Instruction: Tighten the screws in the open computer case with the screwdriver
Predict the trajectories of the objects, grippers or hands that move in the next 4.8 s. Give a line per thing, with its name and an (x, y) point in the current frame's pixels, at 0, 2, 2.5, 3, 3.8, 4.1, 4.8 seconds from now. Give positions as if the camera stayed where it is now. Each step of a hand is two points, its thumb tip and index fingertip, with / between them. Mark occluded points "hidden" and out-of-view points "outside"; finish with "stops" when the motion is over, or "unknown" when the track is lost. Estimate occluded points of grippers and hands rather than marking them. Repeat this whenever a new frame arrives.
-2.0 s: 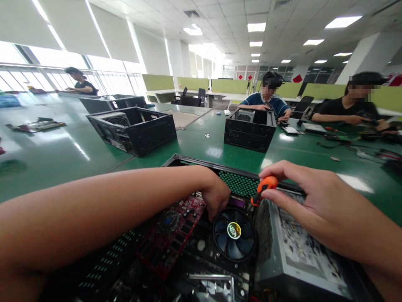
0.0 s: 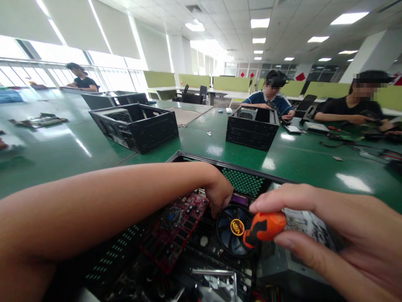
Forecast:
left hand: (213, 218)/(215, 215) (213, 216)/(219, 213) (213, 221)/(215, 213) (214, 222)/(217, 212) (211, 218)/(221, 209) stops
right hand: (276, 229)/(253, 213) (285, 193)/(266, 186) (278, 185)/(260, 181) (281, 193)/(265, 197) (282, 183)/(268, 184) (278, 183)/(267, 185) (277, 179)/(275, 184)

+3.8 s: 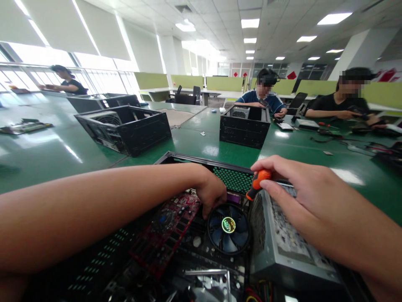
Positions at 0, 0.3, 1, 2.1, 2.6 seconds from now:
right hand: (264, 179)/(252, 181) (261, 179)/(251, 182) (260, 176)/(259, 180) (266, 183)/(252, 187) (261, 197)/(249, 209)

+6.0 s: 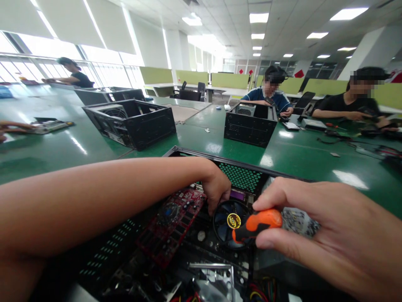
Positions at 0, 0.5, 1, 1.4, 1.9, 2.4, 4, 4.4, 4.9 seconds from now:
right hand: (252, 227)/(258, 234) (252, 228)/(227, 225) (272, 207)/(247, 192) (284, 168)/(270, 158) (270, 171)/(258, 164) (262, 175)/(264, 176) (291, 212)/(261, 204) (274, 219)/(268, 216) (273, 227)/(256, 206)

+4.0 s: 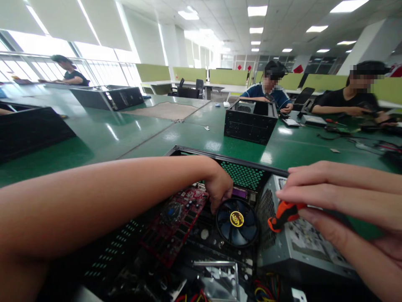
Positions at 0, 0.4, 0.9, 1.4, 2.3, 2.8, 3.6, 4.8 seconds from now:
right hand: (300, 211)/(270, 203) (283, 218)/(276, 215) (282, 225)/(264, 205) (267, 250)/(241, 221) (265, 234)/(249, 236) (263, 239)/(236, 225) (291, 155)/(274, 152) (268, 175)/(261, 172)

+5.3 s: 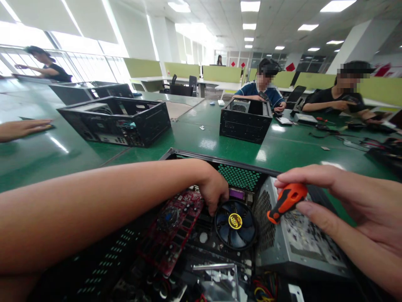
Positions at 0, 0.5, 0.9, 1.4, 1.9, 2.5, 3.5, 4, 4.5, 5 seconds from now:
left hand: (210, 218)/(216, 212) (207, 220)/(212, 215) (209, 221)/(213, 215) (209, 221)/(213, 214) (209, 221)/(212, 216) (210, 221)/(213, 213) (207, 227)/(212, 217) (206, 226)/(212, 218) (207, 223)/(212, 218) (210, 223)/(212, 218)

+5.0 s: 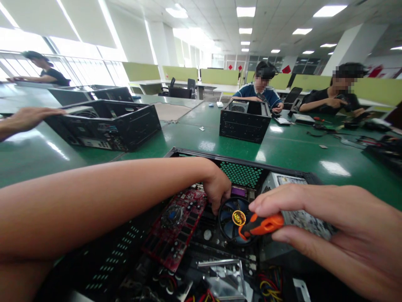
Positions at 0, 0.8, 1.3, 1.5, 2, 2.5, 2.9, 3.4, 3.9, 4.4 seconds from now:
right hand: (273, 233)/(255, 225) (297, 176)/(278, 162) (283, 173)/(263, 169) (276, 179)/(257, 181) (296, 173)/(274, 168) (291, 188)/(261, 186) (287, 190)/(260, 188) (284, 192)/(254, 181) (270, 221)/(247, 202) (272, 225)/(246, 229)

